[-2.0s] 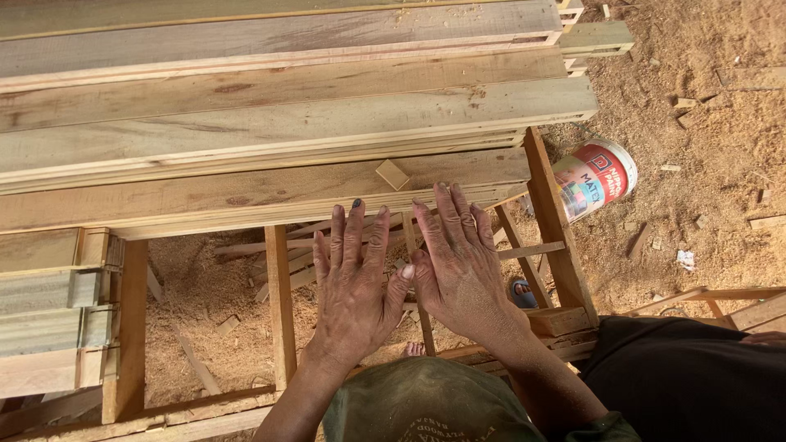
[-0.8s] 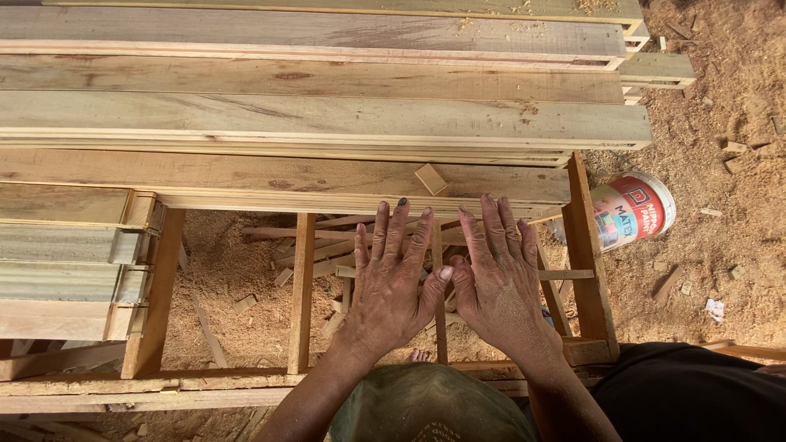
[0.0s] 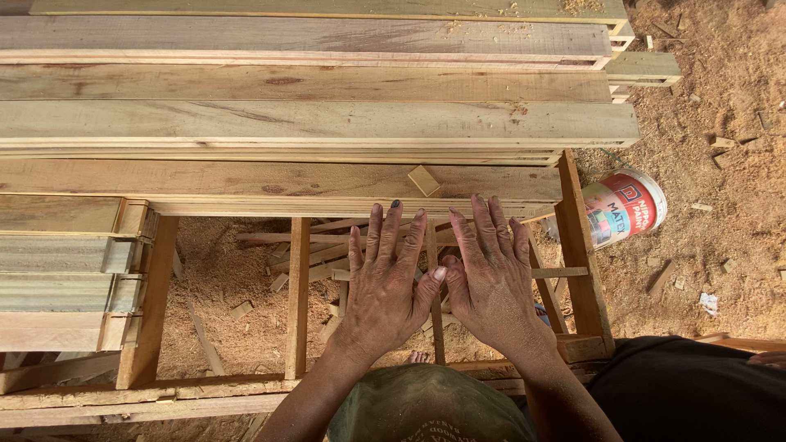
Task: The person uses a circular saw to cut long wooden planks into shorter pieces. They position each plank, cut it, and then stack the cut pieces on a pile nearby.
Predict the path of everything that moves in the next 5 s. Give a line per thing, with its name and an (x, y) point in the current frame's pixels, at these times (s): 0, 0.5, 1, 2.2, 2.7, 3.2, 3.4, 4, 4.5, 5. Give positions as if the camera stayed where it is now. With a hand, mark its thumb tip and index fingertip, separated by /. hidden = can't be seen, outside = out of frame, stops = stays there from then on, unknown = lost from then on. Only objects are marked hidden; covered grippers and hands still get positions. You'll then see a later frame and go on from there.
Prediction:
left hand: (441, 277)/(421, 218) (440, 276)/(420, 219) (441, 282)/(423, 225) (416, 301)/(394, 258) (313, 437)/(293, 432) outside outside outside outside outside
right hand: (452, 262)/(460, 213) (451, 262)/(459, 213) (456, 267)/(466, 219) (440, 293)/(437, 255) (403, 367)/(391, 338) (380, 382)/(370, 338) (374, 383)/(364, 338) outside/(302, 439) outside outside

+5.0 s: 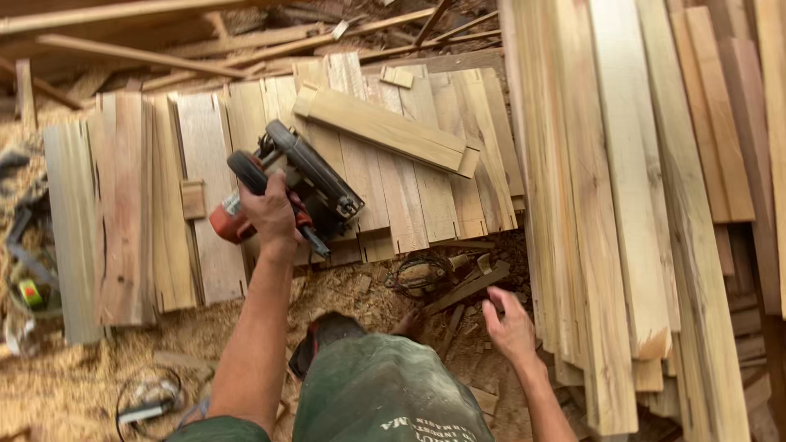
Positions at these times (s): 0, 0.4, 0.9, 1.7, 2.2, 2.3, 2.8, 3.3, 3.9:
short wooden plank with tenon ends: (386, 129) (386, 129) (392, 137) (391, 132) (387, 144) (402, 151) (444, 195) (470, 175) (467, 187)
right hand: (487, 303)/(493, 287) (423, 178)/(434, 143) (371, 154)/(382, 110) (370, 147)/(382, 106) (380, 164)/(386, 125) (395, 163)/(400, 152) (468, 178)/(419, 187) (493, 153)/(453, 148) (490, 165)/(477, 167)

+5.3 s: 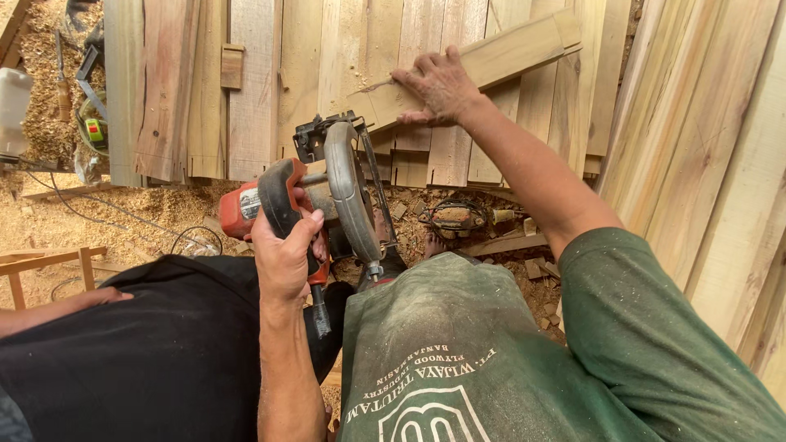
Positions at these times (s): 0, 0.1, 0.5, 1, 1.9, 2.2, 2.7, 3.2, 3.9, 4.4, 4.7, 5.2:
red and grey circular saw: (319, 196) (326, 193) (345, 172) (343, 161) (337, 151) (334, 147) (334, 141) (333, 135) (330, 125) (327, 118) (326, 113) (324, 104)
left hand: (317, 215)/(304, 194) (325, 209)/(312, 188) (344, 175)/(330, 158) (298, 152)/(329, 157) (295, 134)/(322, 151) (293, 131)/(322, 150) (292, 125)/(321, 144) (291, 121)/(320, 140) (287, 104)/(315, 126) (284, 98)/(312, 122) (283, 92)/(311, 117) (282, 82)/(311, 109)

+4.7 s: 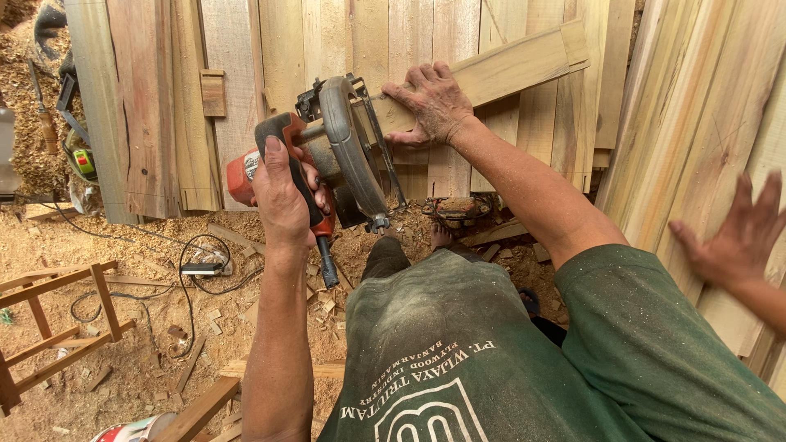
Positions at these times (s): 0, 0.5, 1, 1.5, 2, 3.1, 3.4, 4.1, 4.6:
red and grey circular saw: (316, 155) (313, 145) (310, 138) (307, 131) (304, 123) (291, 154) (326, 182) (322, 174) (313, 155)
left hand: (268, 143)/(301, 157) (266, 133)/(300, 149) (264, 122)/(297, 140) (259, 112)/(295, 134) (255, 102)/(290, 124) (236, 142)/(280, 153) (278, 177)/(313, 184) (276, 171)/(307, 178) (264, 143)/(297, 158)

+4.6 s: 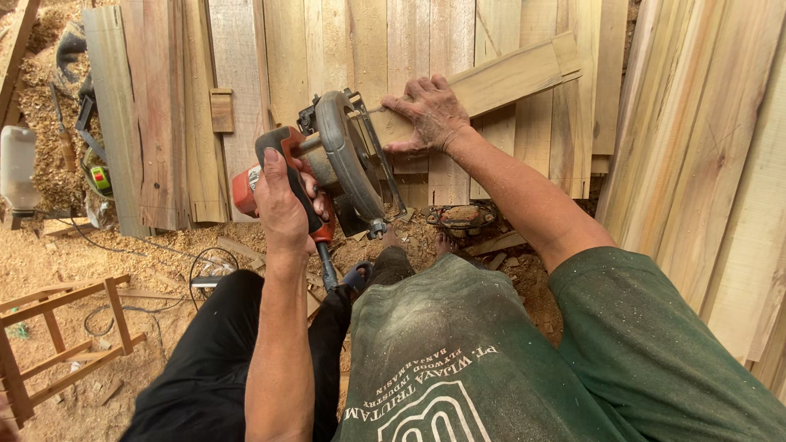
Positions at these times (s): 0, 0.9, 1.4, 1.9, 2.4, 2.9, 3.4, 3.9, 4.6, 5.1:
red and grey circular saw: (314, 165) (301, 114) (292, 144) (298, 154) (305, 162) (303, 177) (314, 200) (314, 222) (335, 216) (352, 218)
short wooden plank with tenon ends: (452, 96) (455, 95) (455, 98) (455, 98) (455, 97) (498, 92) (510, 92) (499, 128) (556, 159) (559, 168)
left hand: (268, 154)/(299, 167) (242, 78)/(278, 105) (231, 119)/(274, 131) (237, 133)/(281, 142) (242, 144)/(286, 149) (243, 165)/(288, 165) (260, 191)/(300, 188) (265, 211)/(302, 205) (280, 208)/(314, 203) (289, 212)/(326, 207)
right hand: (389, 156)/(386, 99) (387, 153)/(386, 98) (388, 154)/(386, 97) (387, 153)/(386, 97) (389, 153)/(388, 96) (421, 143)/(420, 84) (431, 154)/(414, 100) (475, 160)/(481, 98) (547, 182)/(560, 120) (551, 176)/(547, 135)

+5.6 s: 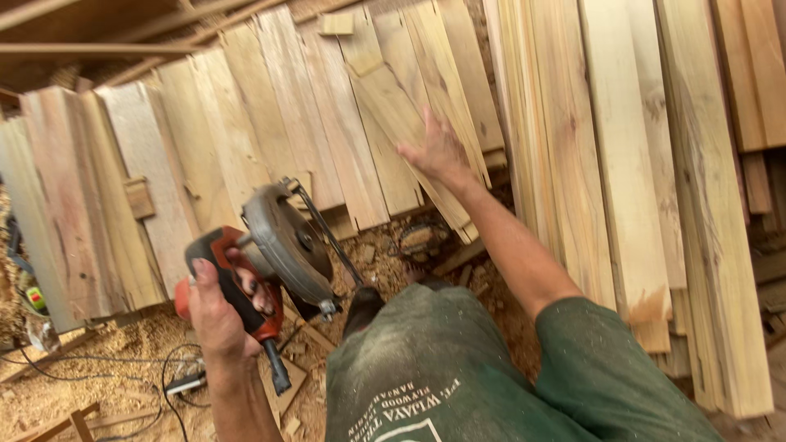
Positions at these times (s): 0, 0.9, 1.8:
red and grey circular saw: (260, 255) (257, 267) (280, 297)
left hand: (196, 263)/(234, 254) (200, 274)/(239, 266) (239, 304)/(267, 296)
right hand: (397, 151)/(425, 106) (440, 216)/(472, 172) (471, 203)/(472, 201)

